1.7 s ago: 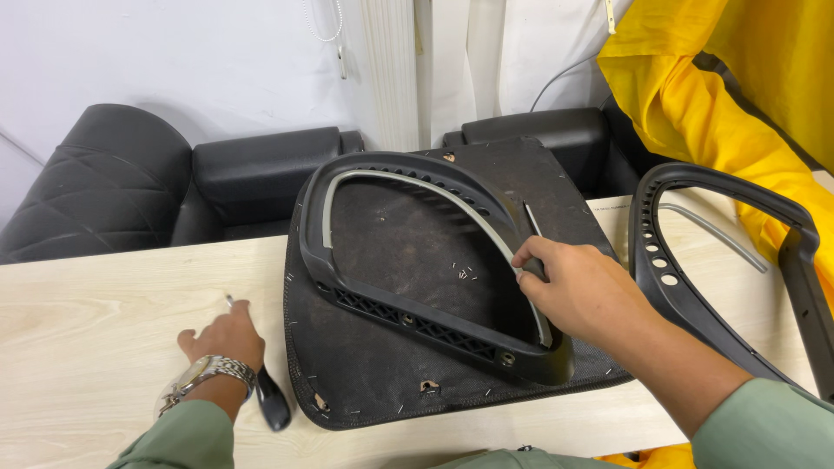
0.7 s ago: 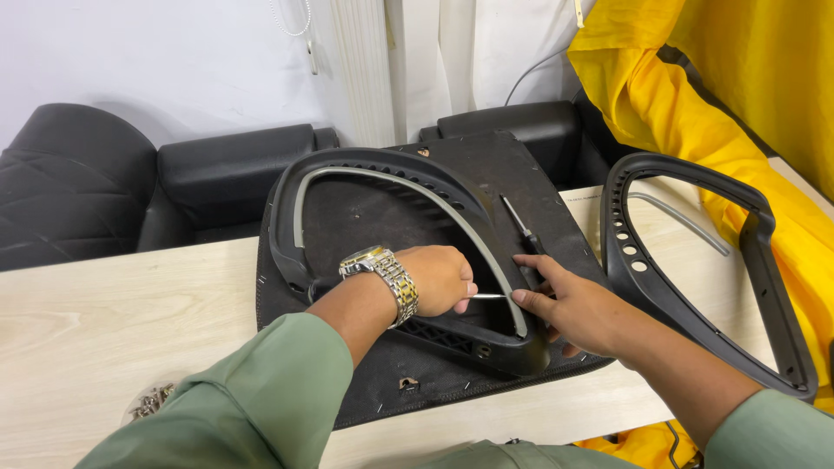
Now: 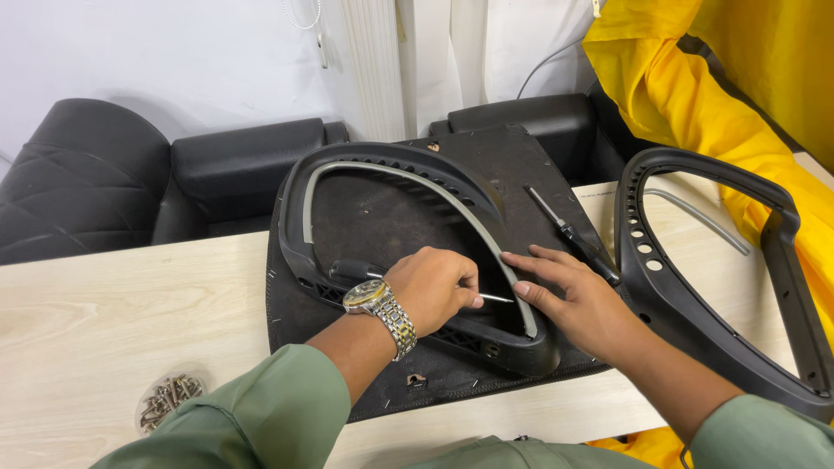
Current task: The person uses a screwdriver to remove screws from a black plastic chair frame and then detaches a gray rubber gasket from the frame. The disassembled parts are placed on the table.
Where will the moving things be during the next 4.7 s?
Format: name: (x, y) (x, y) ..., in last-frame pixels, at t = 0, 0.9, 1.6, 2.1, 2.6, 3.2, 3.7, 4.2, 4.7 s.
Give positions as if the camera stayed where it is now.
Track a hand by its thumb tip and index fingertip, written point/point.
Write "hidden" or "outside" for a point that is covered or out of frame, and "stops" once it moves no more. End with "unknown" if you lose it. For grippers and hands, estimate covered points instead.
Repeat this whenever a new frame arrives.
black-handled flathead screwdriver: (420, 285) (427, 279) (429, 275) (428, 278) (433, 272) (428, 258) (420, 271) (415, 264) (413, 265)
black-handled Phillips screwdriver: (571, 234) (538, 251) (527, 245) stops
left hand: (482, 301)/(465, 303) (487, 298)/(470, 293) (482, 295)/(468, 288) (481, 300)/(468, 293) (492, 293)/(474, 288) (485, 281)/(467, 276) (478, 282)/(456, 284) (476, 277)/(452, 273) (478, 276)/(452, 274)
right hand: (515, 291)/(505, 256) (538, 250)/(555, 236) (520, 272)/(502, 247) (516, 275)/(499, 246) stops

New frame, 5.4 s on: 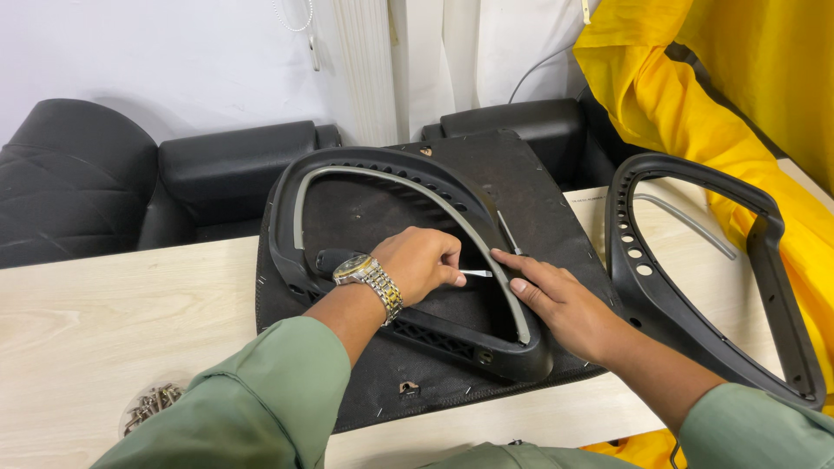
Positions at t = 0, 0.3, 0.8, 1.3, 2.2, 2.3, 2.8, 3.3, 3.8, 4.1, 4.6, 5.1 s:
black-handled flathead screwdriver: (405, 268) (405, 268) (408, 265) (417, 274) (399, 261) (395, 256) (400, 262) (394, 251) (385, 241) stops
left hand: (464, 281)/(444, 277) (465, 278)/(443, 276) (466, 276)/(444, 274) (471, 276)/(450, 277) (462, 251)/(423, 268) (464, 249)/(429, 260) (456, 244)/(422, 275) (446, 228)/(417, 252) (446, 226)/(414, 239) (429, 219)/(404, 247) stops

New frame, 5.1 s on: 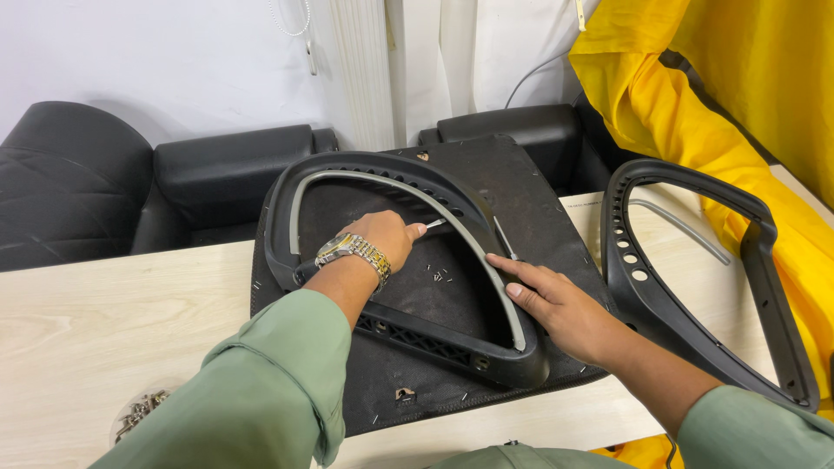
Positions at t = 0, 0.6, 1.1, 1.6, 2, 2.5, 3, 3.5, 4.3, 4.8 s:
black-handled flathead screwdriver: (375, 246) (374, 245) (376, 240) (375, 244) (375, 231) (374, 232) (366, 226) (352, 212) (347, 207) (357, 226)
left hand: (425, 226)/(398, 249) (428, 227)/(400, 250) (430, 223)/(398, 243) (424, 218)/(401, 254) (421, 212)/(393, 227) (417, 212)/(392, 226) (401, 197)/(382, 217) (394, 197)/(385, 195) (374, 195)/(365, 212) (365, 184)/(368, 208)
right hand: (509, 287)/(490, 259) (509, 287)/(490, 258) (510, 283)/(488, 257) (507, 286)/(487, 259) (508, 287)/(487, 257) (509, 287)/(490, 258) (508, 288)/(487, 256) (508, 287)/(490, 256) (506, 290)/(488, 257) (510, 263)/(501, 233)

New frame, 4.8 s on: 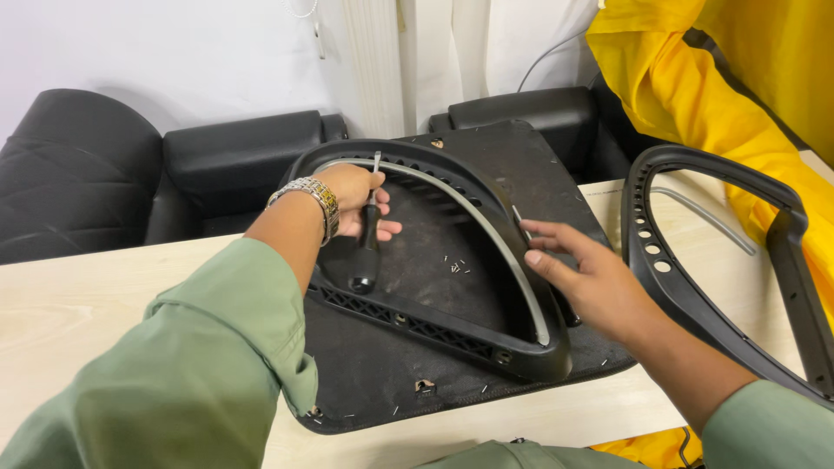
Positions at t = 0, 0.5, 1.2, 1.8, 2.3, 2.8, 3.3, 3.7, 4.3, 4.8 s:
black-handled flathead screwdriver: (370, 219) (425, 239) (404, 264) (406, 261) (403, 267) (404, 264) (393, 255) (387, 229) (380, 247) (365, 240)
left hand: (378, 175)/(381, 200) (368, 185)/(363, 213) (320, 230)/(309, 210) (316, 217)/(310, 206) (320, 224)/(310, 206) (323, 226)/(310, 203) (320, 224)/(308, 206) (318, 226)/(310, 210) (321, 224)/(309, 208) (322, 219)/(308, 200)
right hand: (531, 257)/(521, 225) (436, 276)/(423, 230) (428, 290)/(402, 252) (428, 286)/(404, 250) (427, 294)/(401, 255) (426, 291)/(400, 252) (410, 280)/(385, 244) (414, 246)/(384, 218) (394, 276)/(382, 239) (374, 270)/(366, 230)

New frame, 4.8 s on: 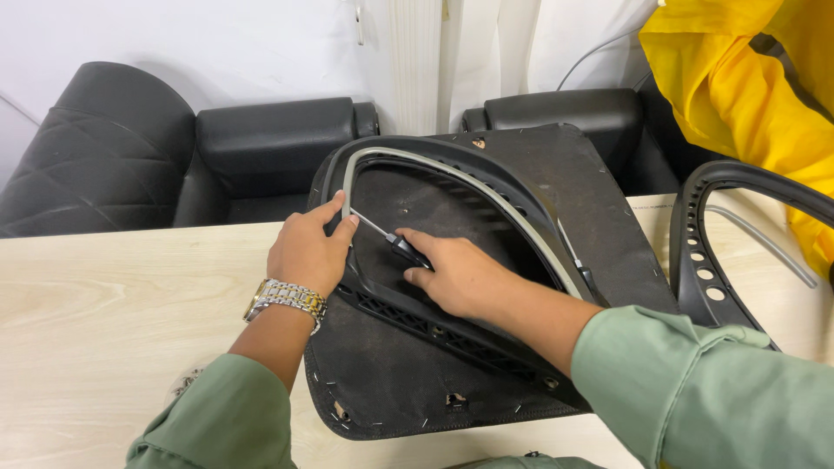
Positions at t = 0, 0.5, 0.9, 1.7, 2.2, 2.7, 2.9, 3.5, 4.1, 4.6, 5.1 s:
black-handled flathead screwdriver: (399, 244) (403, 228) (523, 220) (652, 230) outside outside outside (807, 318) (787, 314) outside (613, 287)
gray rubber gasket strip: (468, 179) (465, 179) (461, 177) (555, 113) (803, 208) outside outside (792, 240) (767, 234) stops
left hand: (355, 218)/(340, 196) (352, 218)/(335, 197) (349, 218)/(324, 216) (441, 173)/(440, 186) (630, 287)/(618, 284) (666, 320)/(643, 304) (677, 314)/(662, 311) (614, 278)/(608, 273) (573, 267)/(572, 262) (518, 265)/(516, 259) (401, 243)/(382, 218)
right hand: (407, 277)/(399, 232) (418, 254)/(410, 217) (535, 253)/(550, 237) (635, 267)/(634, 262) outside/(830, 351) outside outside (812, 340)/(821, 352) (797, 344)/(800, 321) (825, 331)/outside (625, 307)/(636, 293)

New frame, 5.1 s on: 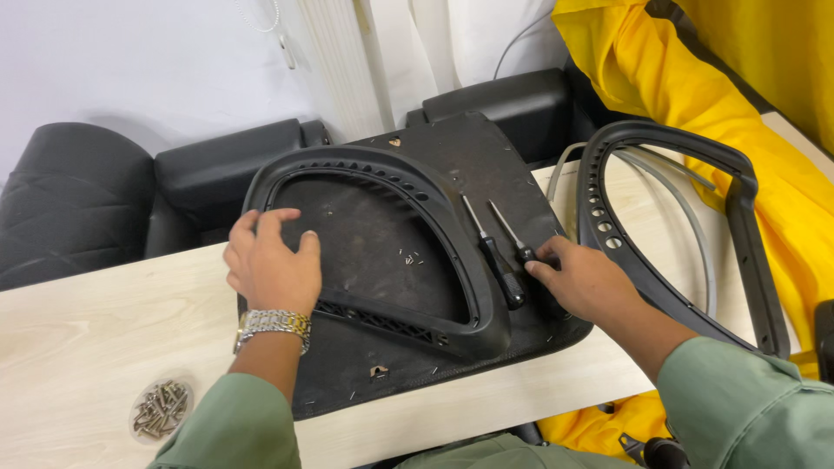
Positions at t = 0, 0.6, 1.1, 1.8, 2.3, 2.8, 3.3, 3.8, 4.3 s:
black plastic armrest frame: (375, 250) (375, 248) (431, 183) (673, 228) (655, 227) (659, 228) (664, 209) stops
left hand: (314, 239)/(294, 220) (294, 258)/(261, 262) (349, 174)/(302, 168) (626, 200)/(568, 152) (610, 212)/(541, 158) (583, 206)/(571, 187) (383, 246)/(381, 242) (376, 299)/(380, 275) (357, 281)/(367, 270)
right hand: (532, 268)/(547, 255) (459, 276)/(491, 239) (533, 248)/(548, 230) (771, 295)/(787, 306) (725, 282)/(797, 254) (720, 260)/(754, 212) (495, 288)/(490, 263) (429, 266)/(430, 250) (416, 260)/(420, 240)

